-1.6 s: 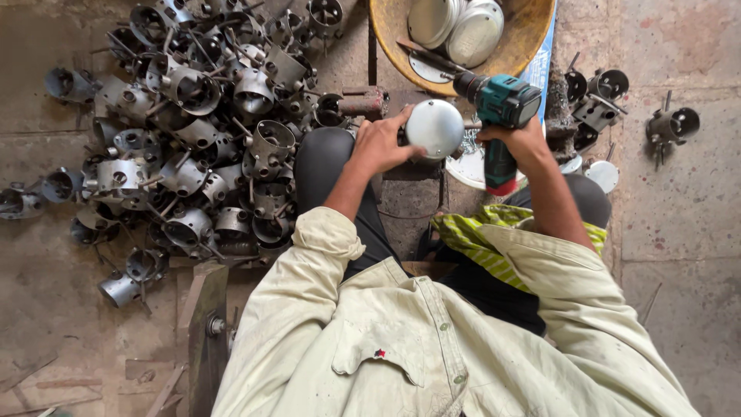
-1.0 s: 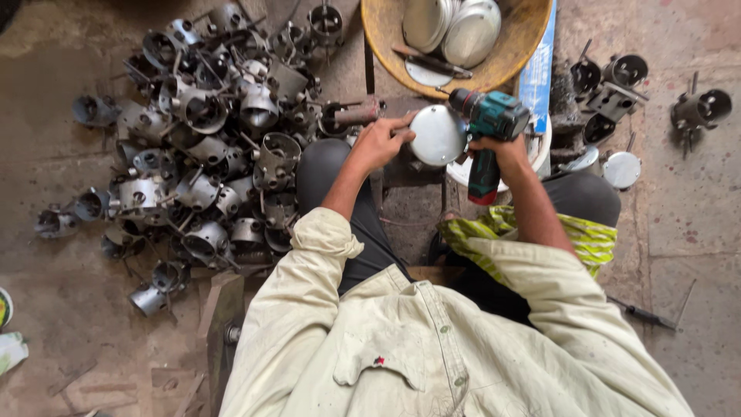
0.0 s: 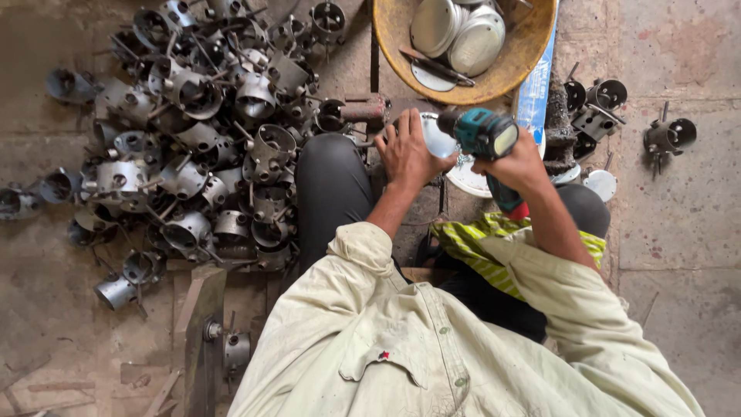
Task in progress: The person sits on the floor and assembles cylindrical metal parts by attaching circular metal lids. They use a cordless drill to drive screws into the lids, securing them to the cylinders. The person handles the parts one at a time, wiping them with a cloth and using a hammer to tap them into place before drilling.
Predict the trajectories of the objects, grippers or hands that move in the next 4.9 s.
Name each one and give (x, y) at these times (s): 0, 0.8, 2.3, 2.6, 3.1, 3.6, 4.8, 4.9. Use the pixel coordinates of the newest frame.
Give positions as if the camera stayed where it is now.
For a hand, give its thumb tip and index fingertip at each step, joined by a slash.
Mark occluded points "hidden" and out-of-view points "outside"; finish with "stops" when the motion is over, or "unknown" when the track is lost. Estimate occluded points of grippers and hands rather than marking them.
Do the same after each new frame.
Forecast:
teal cordless drill: (489, 145) (490, 135) (460, 86) (459, 80) (466, 85) (503, 193) (467, 146) (466, 156)
left hand: (455, 157)/(411, 107) (454, 157)/(412, 105) (451, 157)/(415, 107) (451, 157)/(414, 106) (453, 160)/(415, 106) (430, 178)/(413, 111) (425, 177)/(410, 112) (424, 175)/(410, 113)
right hand: (474, 170)/(478, 141) (476, 161)/(474, 128) (478, 110)/(467, 97) (479, 105)/(466, 96) (483, 117)/(479, 92) (490, 215)/(493, 185) (481, 166)/(459, 144) (481, 169)/(455, 148)

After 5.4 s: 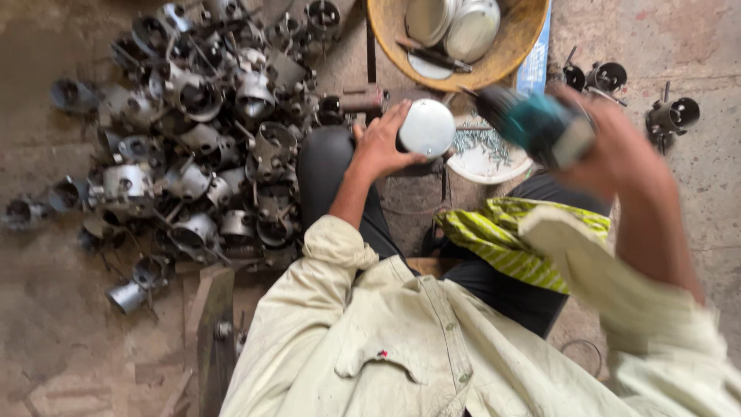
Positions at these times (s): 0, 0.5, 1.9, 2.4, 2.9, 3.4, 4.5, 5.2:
teal cordless drill: (540, 127) (525, 315) (525, 303) stops
metal cylinder with round lid: (426, 129) (426, 129) (429, 151) (490, 152) (527, 216) (694, 245) hidden (652, 117)
left hand: (425, 165)/(408, 98) (434, 164)/(426, 86) (403, 145)/(466, 136) (446, 140)/(504, 138) (494, 180)/(505, 170) (452, 121)/(457, 110) (285, 170)/(263, 144) (264, 166)/(259, 142)
right hand: (542, 161)/(530, 113) (538, 331)/(521, 277) (480, 260)/(554, 179) (484, 266)/(542, 186) (551, 253)/(558, 217) (676, 257)/(663, 251) (591, 166)/(588, 151) (495, 189)/(486, 165)

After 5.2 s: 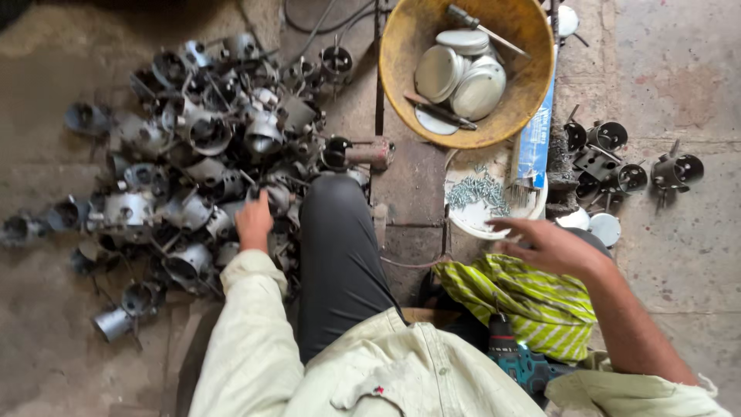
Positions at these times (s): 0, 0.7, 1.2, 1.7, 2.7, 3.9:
open metal cylinder with rod: (273, 199) (255, 176) (419, 187) (421, 182) (418, 169) (411, 169)
left hand: (266, 211)/(263, 188) (224, 172)/(235, 166) (412, 144)/(414, 154) (416, 175)/(397, 149) (417, 116)/(401, 106) (409, 132)/(385, 141)
right hand: (498, 250)/(488, 224) (546, 259)/(542, 238) (558, 279)/(555, 255) (588, 276)/(617, 247) (587, 269)/(617, 241) (519, 230)/(517, 201)

